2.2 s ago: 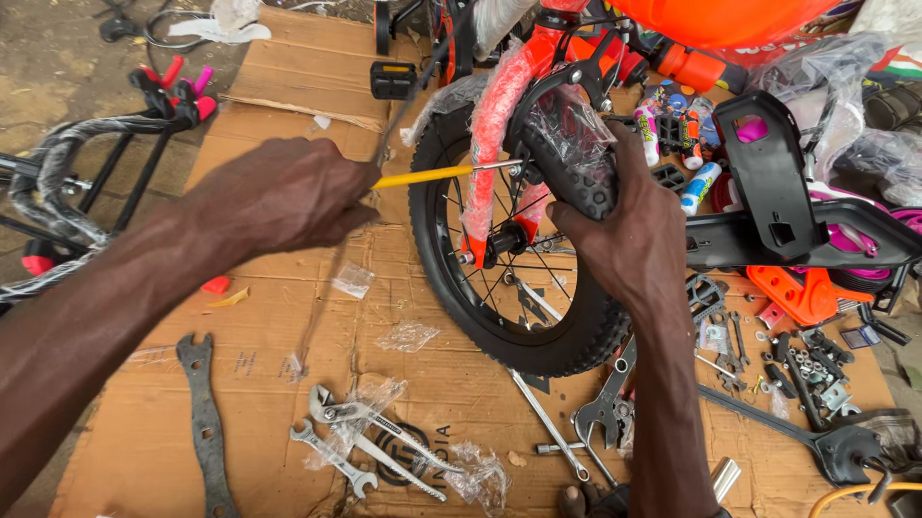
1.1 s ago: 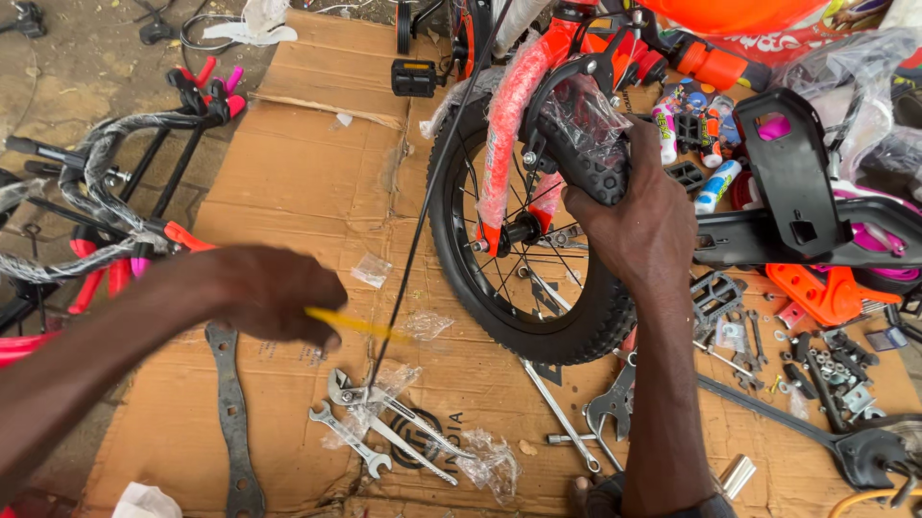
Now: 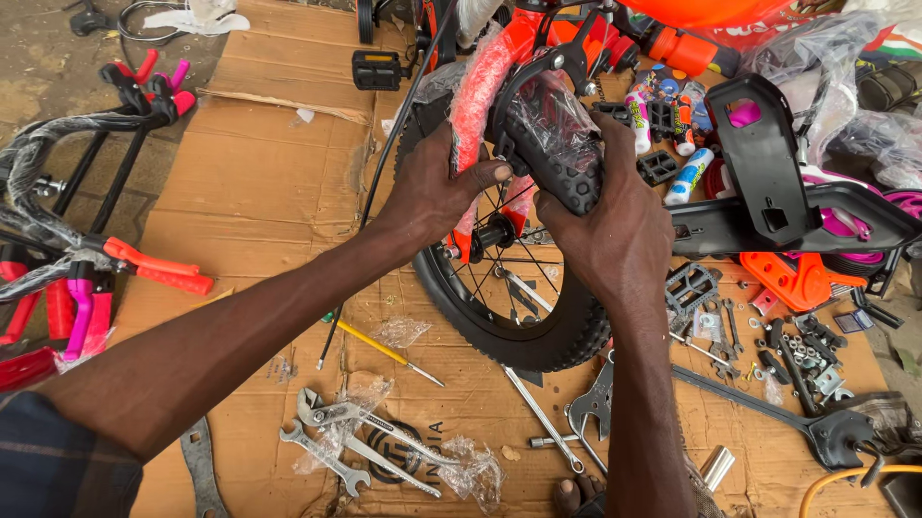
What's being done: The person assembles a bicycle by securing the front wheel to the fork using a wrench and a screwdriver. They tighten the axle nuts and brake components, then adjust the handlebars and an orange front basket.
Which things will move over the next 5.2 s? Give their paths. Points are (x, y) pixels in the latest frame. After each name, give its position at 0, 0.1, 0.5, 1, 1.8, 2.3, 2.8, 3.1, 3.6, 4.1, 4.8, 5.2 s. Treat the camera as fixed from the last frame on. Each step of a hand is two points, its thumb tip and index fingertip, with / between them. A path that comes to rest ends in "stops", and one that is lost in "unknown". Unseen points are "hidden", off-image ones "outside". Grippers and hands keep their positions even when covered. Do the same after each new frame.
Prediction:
orange children's bicycle with basket: (516, 151) (515, 152) (491, 146) (404, 132) (401, 143) (394, 148) (375, 142) (371, 143) (349, 127) (341, 135) (342, 124) (339, 123)
silver ring wrench: (543, 417) (543, 417) (543, 417) (543, 417) (543, 417) (543, 417) (543, 417) (543, 417) (543, 417) (482, 378) (360, 264) (338, 267)
left hand: (513, 168)/(470, 144) (514, 162)/(456, 133) (445, 87)/(401, 83) (326, 71)/(385, 75) (364, 115)/(411, 133) (339, 106)/(310, 126) (345, 191)/(257, 60) (304, 175)/(214, 49) (399, 212)/(374, 166) (353, 155)/(375, 171) (362, 154)/(382, 148) (362, 148)/(384, 150)
right hand: (545, 204)/(601, 115) (539, 199)/(607, 111) (540, 209)/(578, 166) (477, 209)/(474, 197) (399, 260)/(434, 243) (437, 235)/(439, 221) (455, 157)/(421, 172) (422, 161)/(402, 163) (526, 396)/(542, 386) (484, 341)/(479, 346) (415, 204)/(390, 218) (395, 195)/(375, 222)

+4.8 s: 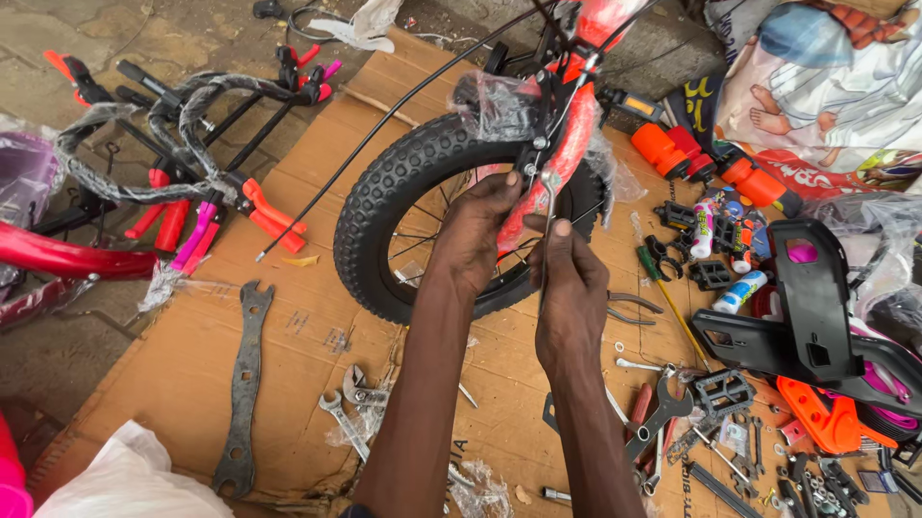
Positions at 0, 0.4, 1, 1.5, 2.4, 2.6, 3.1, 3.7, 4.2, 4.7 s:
silver ring wrench: (546, 245) (513, 245) (521, 216) (525, 213) (547, 201) (544, 203) (547, 190) (554, 186) (546, 190) (521, 252)
left hand: (512, 178)/(523, 180) (515, 173)/(525, 181) (515, 161)/(528, 170) (520, 152)/(533, 162) (494, 156)/(525, 161) (500, 159)/(526, 160) (499, 160)/(529, 168) (501, 161)/(530, 167) (497, 162)/(521, 167) (492, 163)/(533, 178)
right hand: (552, 226)/(523, 233) (530, 217)/(503, 234) (533, 211)/(519, 242) (537, 215)/(536, 236) (558, 199)/(565, 228) (557, 202)/(562, 233) (565, 187)/(592, 181) (603, 188)/(593, 185) (572, 189)/(576, 180) (531, 227)/(516, 240)

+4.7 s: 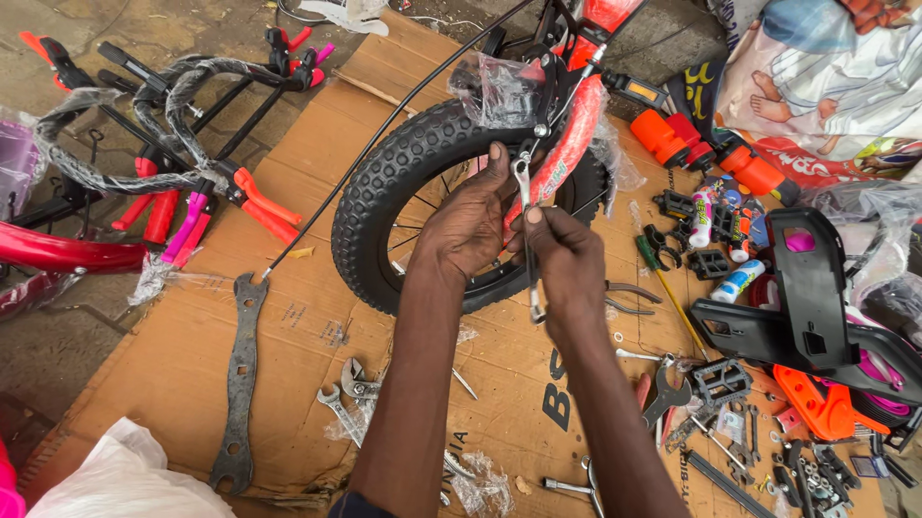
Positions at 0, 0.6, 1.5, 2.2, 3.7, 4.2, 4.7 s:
orange children's bicycle with basket: (504, 137) (501, 136) (509, 140) (513, 138) (509, 244) (511, 186) (517, 132)
silver ring wrench: (529, 237) (544, 184) (574, 157) (559, 191) (605, 359) (521, 356) (521, 356)
Y-shaped socket wrench: (588, 491) (588, 491) (588, 491) (588, 491) (588, 491) (608, 499) (579, 455)
left hand: (492, 146)/(534, 162) (494, 142)/(534, 153) (499, 153)/(526, 155) (503, 156)/(520, 158) (510, 180)/(525, 177) (509, 177)/(513, 198) (525, 160)/(532, 182)
right hand: (533, 213)/(516, 227) (546, 193)/(547, 197) (582, 179)/(583, 171) (563, 201)/(565, 204) (604, 342)/(603, 340) (616, 510)/(609, 508) (588, 450)/(572, 427)

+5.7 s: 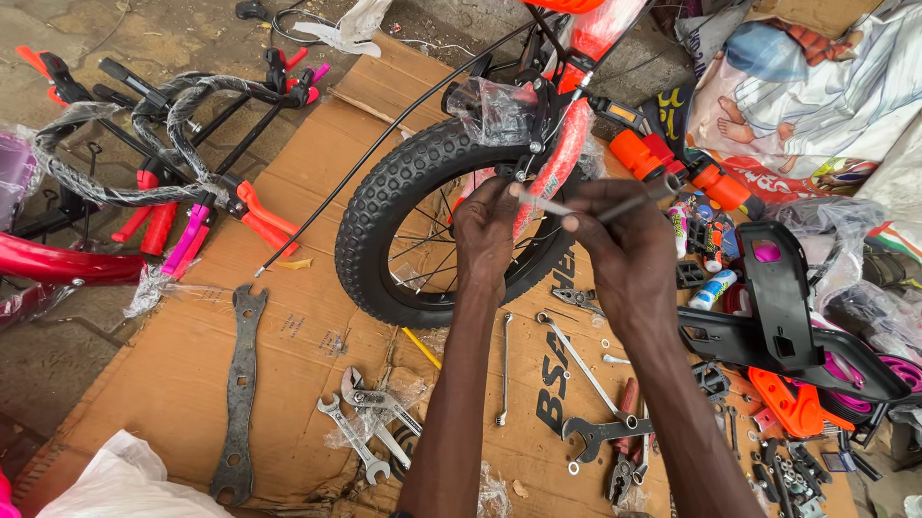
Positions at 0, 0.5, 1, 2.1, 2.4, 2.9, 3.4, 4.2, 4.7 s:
orange children's bicycle with basket: (504, 155) (502, 155) (503, 156) (502, 157) (504, 158) (513, 158) (525, 167) (605, 208) (596, 202)
Y-shaped socket wrench: (591, 216) (547, 211) (534, 210) (550, 201) (572, 204) (567, 334) (587, 467) stops
left hand: (519, 184)/(527, 184) (522, 185)/(530, 186) (490, 173)/(524, 181) (499, 166)/(525, 183) (501, 168)/(522, 185) (487, 166)/(494, 184) (460, 153)/(419, 157) (638, 244)/(583, 263) (521, 177)/(531, 170)
right hand: (572, 219)/(585, 202) (559, 223)/(548, 198) (536, 206)/(535, 185) (531, 191)/(526, 209) (530, 201)/(527, 208) (546, 328)/(556, 333) (551, 278)/(566, 249) (608, 247)/(597, 242) (646, 270)/(611, 261)

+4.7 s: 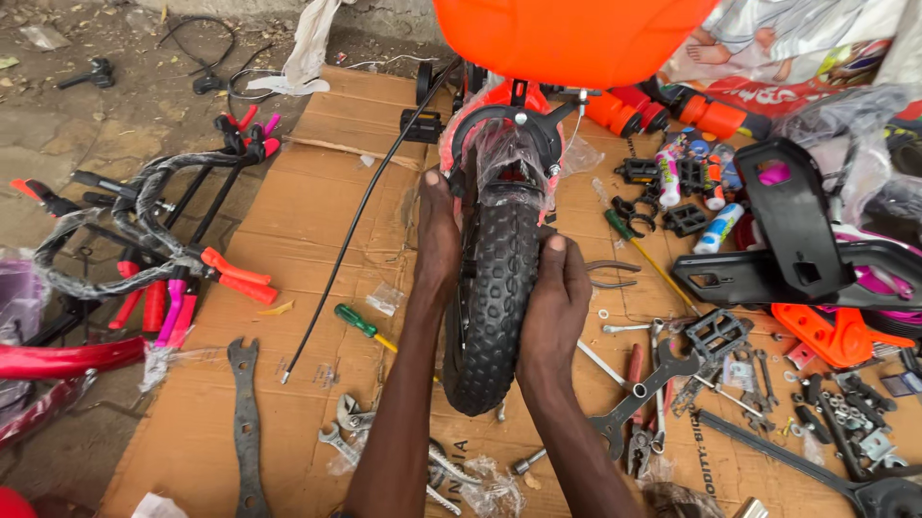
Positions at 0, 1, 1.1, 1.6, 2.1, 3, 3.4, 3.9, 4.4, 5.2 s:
orange children's bicycle with basket: (507, 180) (520, 171) (519, 169) (526, 157) (517, 148) (476, 172) (480, 159) (418, 151) (364, 116) (404, 130)
plastic-wrapped handlebar with orange grips: (148, 213) (148, 213) (148, 213) (148, 213) (148, 213) (148, 213) (148, 213) (148, 213) (148, 213) (85, 233)
left hand: (427, 175)/(451, 161) (445, 159)/(471, 178) (443, 167)/(469, 185) (446, 188)/(468, 207) (443, 185)/(457, 187) (377, 197)/(410, 198) (490, 206)/(413, 209) (417, 234)/(370, 209) (378, 212)/(345, 186) (127, 226)/(75, 228)
right hand: (561, 239)/(532, 237) (572, 290)/(548, 306) (601, 268)/(565, 251) (569, 240)/(550, 217) (575, 242)/(538, 234) (442, 220)/(462, 207) (554, 252)/(531, 252) (505, 123)/(496, 126) (460, 127)/(463, 125) (484, 158)/(503, 133)

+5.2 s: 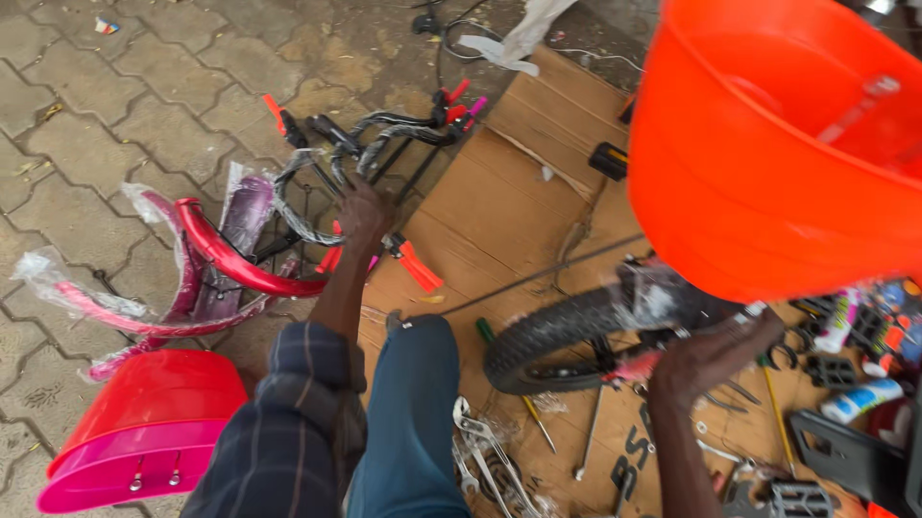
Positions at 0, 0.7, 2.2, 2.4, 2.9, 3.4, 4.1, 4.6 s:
orange children's bicycle with basket: (691, 295) (690, 274) (719, 291) (719, 291) (719, 291) (726, 308) (732, 306) (710, 296)
plastic-wrapped handlebar with orange grips: (353, 180) (315, 169) outside outside outside outside outside outside
left hand: (386, 191)/(351, 178) (322, 194)/(277, 188) outside outside outside outside outside outside
right hand: (738, 326)/(769, 309) (759, 325)/(793, 311) outside outside outside (913, 141)/(873, 121) outside/(881, 115) (904, 152)/(889, 119)

